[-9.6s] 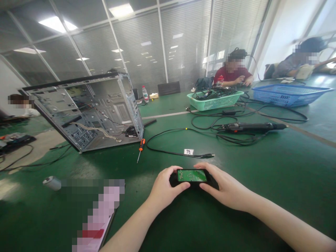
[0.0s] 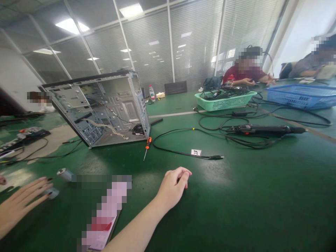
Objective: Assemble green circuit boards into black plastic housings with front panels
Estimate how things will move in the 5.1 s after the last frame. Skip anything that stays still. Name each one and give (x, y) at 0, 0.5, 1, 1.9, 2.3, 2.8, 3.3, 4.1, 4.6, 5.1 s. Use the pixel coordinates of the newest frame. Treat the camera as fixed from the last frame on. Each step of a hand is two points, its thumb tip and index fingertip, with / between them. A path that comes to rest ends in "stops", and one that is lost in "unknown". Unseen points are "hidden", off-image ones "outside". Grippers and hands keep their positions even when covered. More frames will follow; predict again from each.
black plastic housing with front panel: hidden hidden (277, 175) (197, 180) (197, 179) (203, 183) (201, 179) (197, 175) (198, 176) (196, 180)
green circuit board: hidden hidden (269, 161) (196, 177) (196, 170) hidden hidden (196, 174) (198, 174) (196, 176)
left hand: (188, 171)/(192, 177) (188, 172)/(193, 177) (187, 172)/(191, 176) (195, 189)/(191, 170) (195, 187)/(186, 167) (202, 197)/(192, 167) (198, 189)/(190, 162) (192, 184)/(189, 169) (194, 186)/(189, 171) (195, 186)/(190, 171)

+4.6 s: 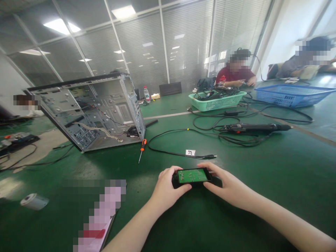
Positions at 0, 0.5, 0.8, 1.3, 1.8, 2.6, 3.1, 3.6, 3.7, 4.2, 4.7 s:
left hand: (188, 187)/(183, 172) (190, 186)/(184, 172) (188, 188)/(184, 172) (190, 188)/(184, 172) (190, 188)/(183, 173) (190, 188)/(184, 172) (190, 189)/(184, 172) (190, 188)/(185, 172) (189, 188)/(185, 172) (186, 187)/(185, 170) (187, 180)/(184, 166)
right hand: (206, 183)/(198, 167) (185, 183)/(179, 172) (183, 179)/(180, 173) (184, 178)/(181, 171) (186, 170)/(182, 163) unknown

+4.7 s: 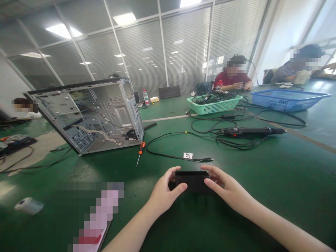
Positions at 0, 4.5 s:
left hand: (185, 183)/(181, 169) (181, 177)/(184, 171)
right hand: (205, 179)/(200, 170) (207, 186)/(205, 183)

